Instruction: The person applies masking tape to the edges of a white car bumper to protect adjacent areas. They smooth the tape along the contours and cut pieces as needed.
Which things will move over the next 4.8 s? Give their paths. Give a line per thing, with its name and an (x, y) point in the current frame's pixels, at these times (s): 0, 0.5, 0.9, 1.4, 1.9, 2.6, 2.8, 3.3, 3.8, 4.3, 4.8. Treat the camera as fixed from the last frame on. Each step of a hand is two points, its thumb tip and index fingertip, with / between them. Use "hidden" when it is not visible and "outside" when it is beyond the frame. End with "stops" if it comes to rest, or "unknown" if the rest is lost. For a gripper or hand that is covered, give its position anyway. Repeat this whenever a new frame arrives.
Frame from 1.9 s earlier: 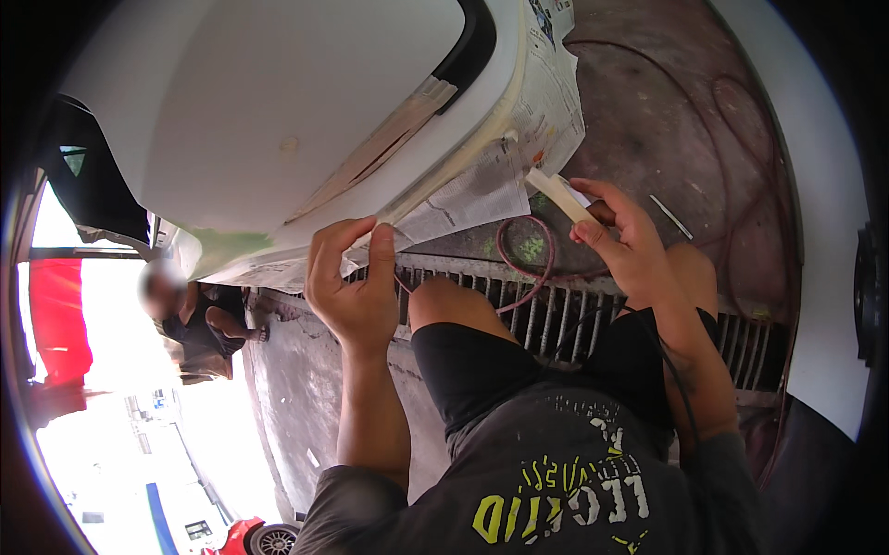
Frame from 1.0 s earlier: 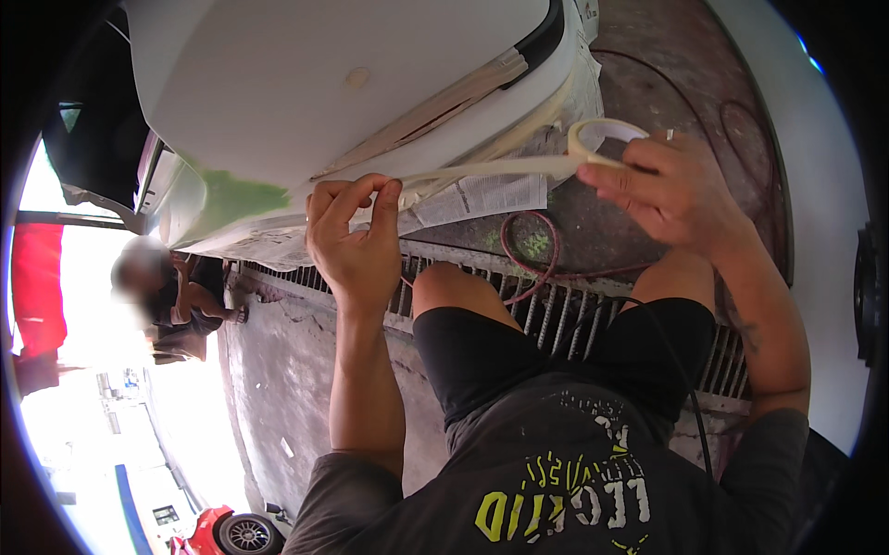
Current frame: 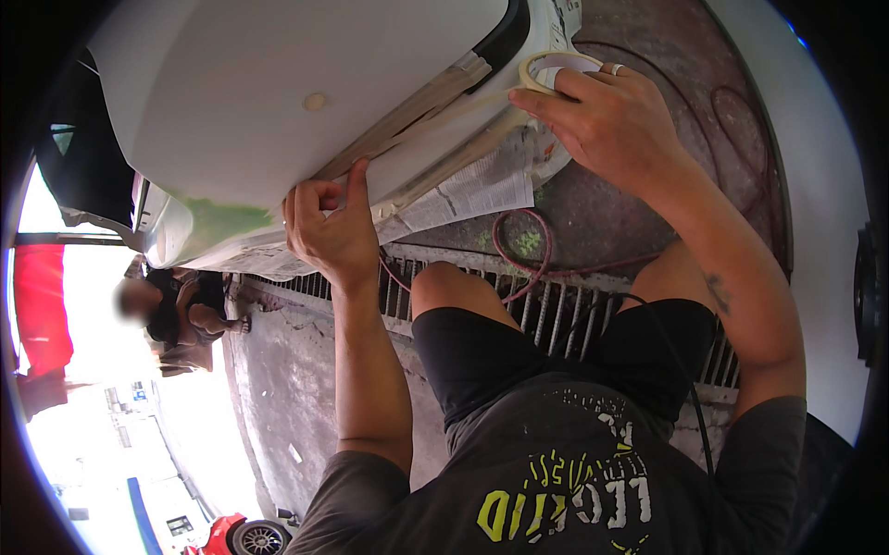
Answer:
roll of beige masking tape: (561, 78) (560, 81) (554, 72) (556, 69) (550, 57) (554, 76) (551, 71) (548, 84) (550, 52) stops
left hand: (358, 166)/(340, 195) (368, 165)/(340, 191) (384, 147)/(310, 112) (424, 126)/(376, 45) (447, 112)/(390, 24) (450, 99)/(432, 7) (447, 102)/(429, 14) (446, 100)/outside (450, 99)/(420, 4) (446, 103)/(409, 4) (476, 83)/outside
right hand: (552, 115)/(525, 97) (546, 120)/(520, 100) (536, 109)/(517, 90) (538, 104)/(519, 89) (540, 95)/(510, 82) (534, 116)/(520, 105) (533, 118)/(517, 108) (532, 118)/(522, 105) (524, 90)/(519, 76) (520, 109)/(500, 74) (523, 98)/(501, 72)

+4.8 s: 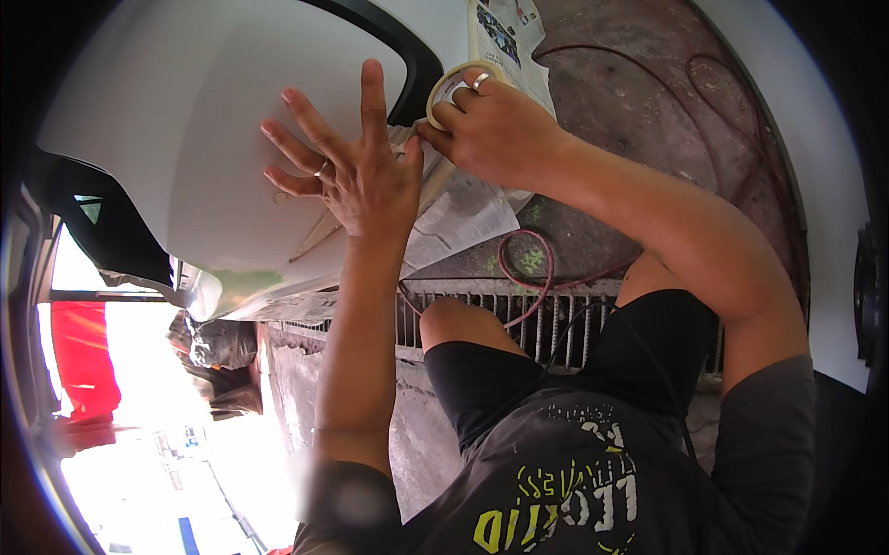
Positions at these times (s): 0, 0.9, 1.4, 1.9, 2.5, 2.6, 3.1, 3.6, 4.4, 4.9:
roll of beige masking tape: (465, 96) (560, 182) (551, 185) (549, 184) (560, 197) (562, 197) (580, 200) (579, 197) (529, 213) (516, 234)
left hand: (413, 139)/(384, 64) (396, 156)/(296, 97) (385, 168)/(297, 120) (318, 196)/(223, 198) (348, 223)/(257, 211) (343, 225)/(253, 221) (340, 232)/(234, 237) (338, 217)/(228, 228) (355, 253)/(302, 257) (369, 250)/(295, 259)
right hand: (455, 140)/(432, 122) (562, 180)/(557, 177) (554, 191)/(552, 191) (555, 195)/(554, 187) (567, 208)/(563, 190) (569, 208)/(565, 189) (582, 212)/(580, 193) (583, 209)/(579, 188) (535, 225)/(526, 205) (520, 243)/(512, 225)

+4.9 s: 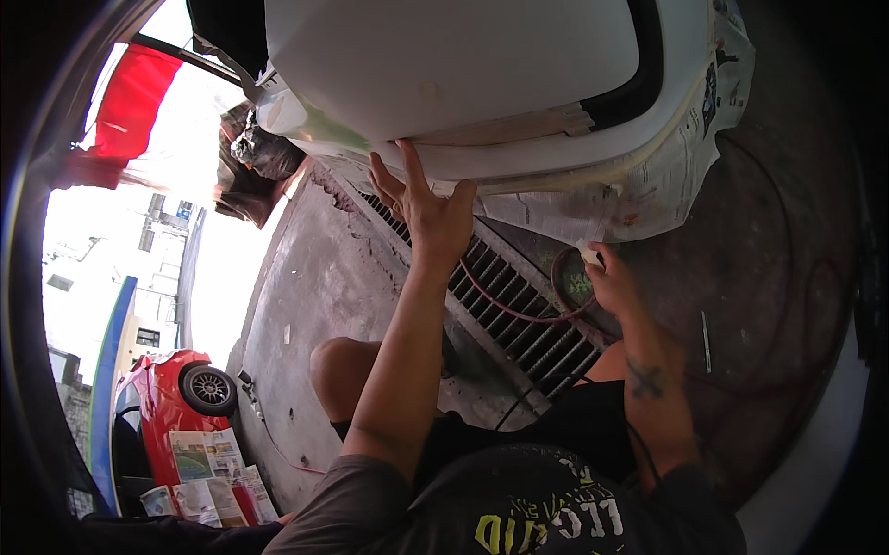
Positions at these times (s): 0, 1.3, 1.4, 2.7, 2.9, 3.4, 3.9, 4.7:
roll of beige masking tape: (590, 257) (668, 262) (688, 260) (624, 238) (639, 238) (687, 215) (650, 211) (650, 185)
short piece of masking tape: hidden hidden hidden hidden hidden (595, 206) (613, 167) (602, 157)
left hand: (470, 180)/(396, 137) (491, 194)/(431, 142) (495, 196)/(433, 143) (582, 223)/(592, 202) (579, 231)/(583, 223) (556, 208)/(555, 202) (564, 195)/(590, 167) (555, 191)/(587, 164)
right hand: (588, 267)/(593, 247) (659, 284)/(663, 271) (680, 286)/(684, 272) (615, 257)/(626, 240) (613, 262)/(622, 233) (688, 193)/(695, 157) (633, 163)/(623, 187) (618, 149)/(615, 166)

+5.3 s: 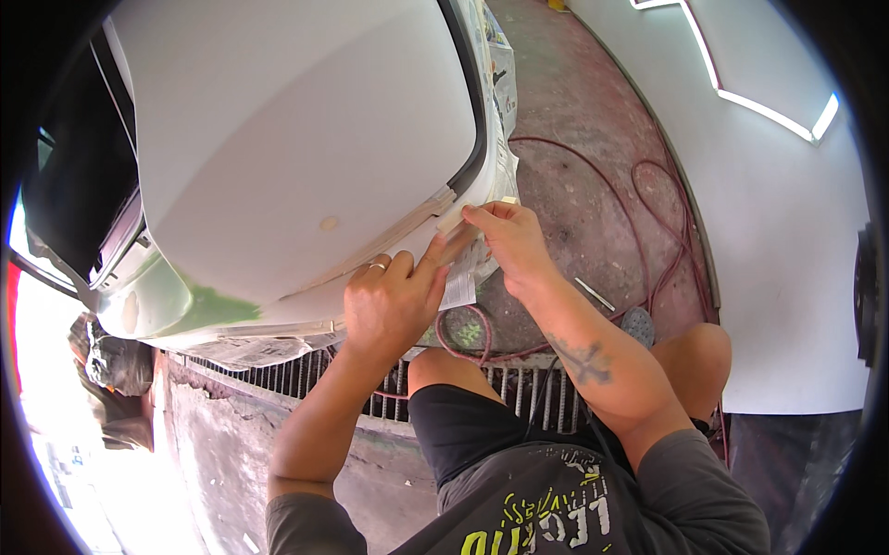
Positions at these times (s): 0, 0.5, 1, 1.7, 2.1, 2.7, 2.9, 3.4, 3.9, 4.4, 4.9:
left hand: (441, 270)/(442, 237) (448, 269)/(438, 230) (450, 265)/(436, 225) (436, 271)/(412, 239) (449, 252)/(425, 231) (420, 247)/(431, 225) (423, 257)/(422, 237) (412, 241)/(430, 225) (410, 250)/(423, 229) (410, 241)/(429, 225) (426, 241)/(425, 232)
right hand: (467, 208)/(467, 223) (458, 206)/(460, 222) (457, 204)/(461, 219) (454, 205)/(457, 222) (455, 204)/(455, 220) (456, 201)/(453, 213) stops

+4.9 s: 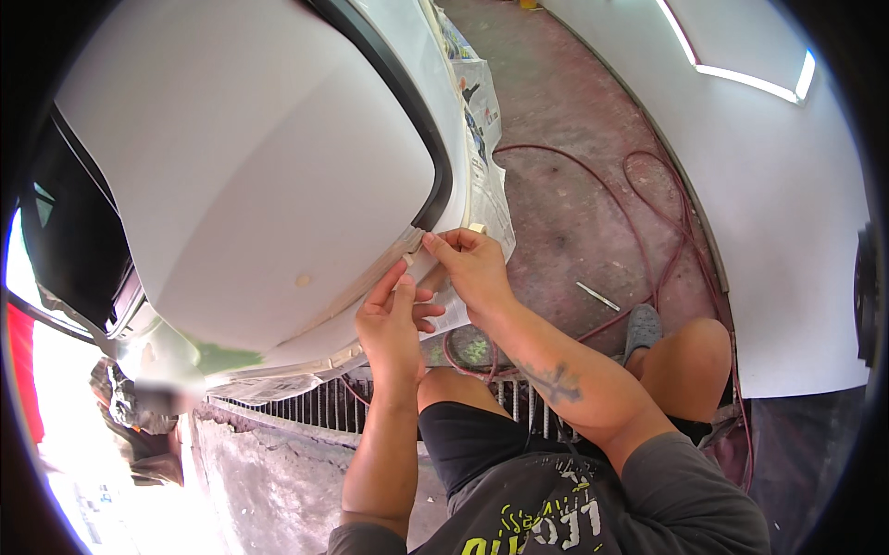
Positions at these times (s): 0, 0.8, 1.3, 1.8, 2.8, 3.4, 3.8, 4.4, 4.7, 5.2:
roll of beige masking tape: (476, 232) (469, 240) (466, 242) (467, 241) (466, 243) (467, 243) (499, 228) (547, 208) stops
left hand: (405, 276)/(406, 266) (389, 264)/(391, 271) (384, 267)/(379, 272) (379, 271)/(383, 263) (404, 265)/(394, 261) (393, 261)/(385, 267) (407, 253)/(393, 267) (383, 258)/(440, 214) (384, 253)/(444, 189) (400, 230)/(463, 159)
right hand: (427, 234)/(427, 245) (414, 245)/(411, 252) (417, 247)/(409, 254) (421, 245)/(409, 252) (418, 253)/(406, 251) (423, 272)/(416, 244) (443, 252)/(435, 232) (492, 208)/(506, 180) (495, 201)/(512, 176) (496, 196)/(514, 174)

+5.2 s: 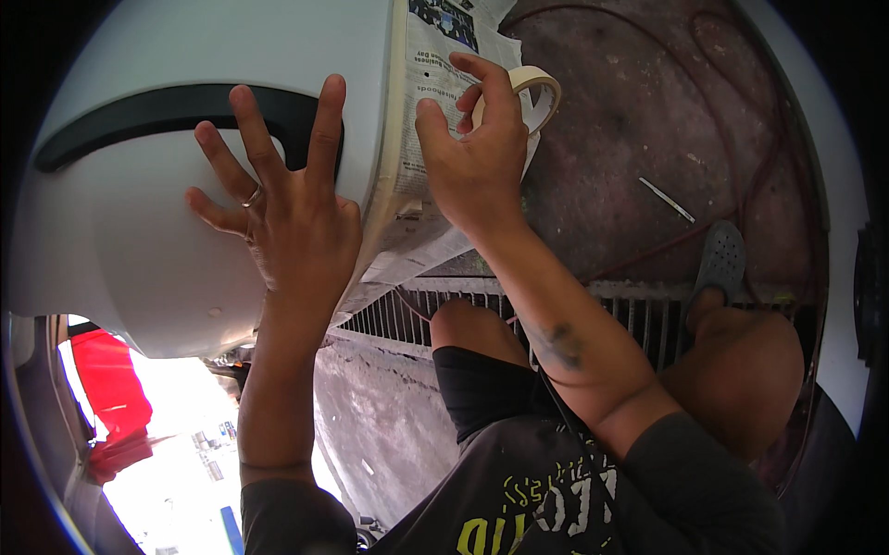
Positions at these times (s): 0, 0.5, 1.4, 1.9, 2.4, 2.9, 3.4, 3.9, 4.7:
roll of beige masking tape: (522, 101) (520, 103) (523, 98) (523, 110) (466, 146) (297, 185) (418, 310) (521, 246) (528, 240)
left hand: (309, 200)/(337, 90) (274, 244)/(197, 222) (300, 233)/(240, 162) (308, 229)/(215, 206) (317, 311)/(308, 309) (316, 336)/(312, 338) (353, 335)/(332, 324) (341, 223)/(253, 237) (322, 274)/(240, 312)
right hand: (422, 111)/(453, 66) (426, 111)/(454, 69) (432, 108)/(461, 64) (442, 114)/(476, 68) (448, 122)/(469, 60) (284, 204)/(257, 97) (435, 359)/(425, 297) (526, 285)/(527, 230) (538, 287)/(532, 223)

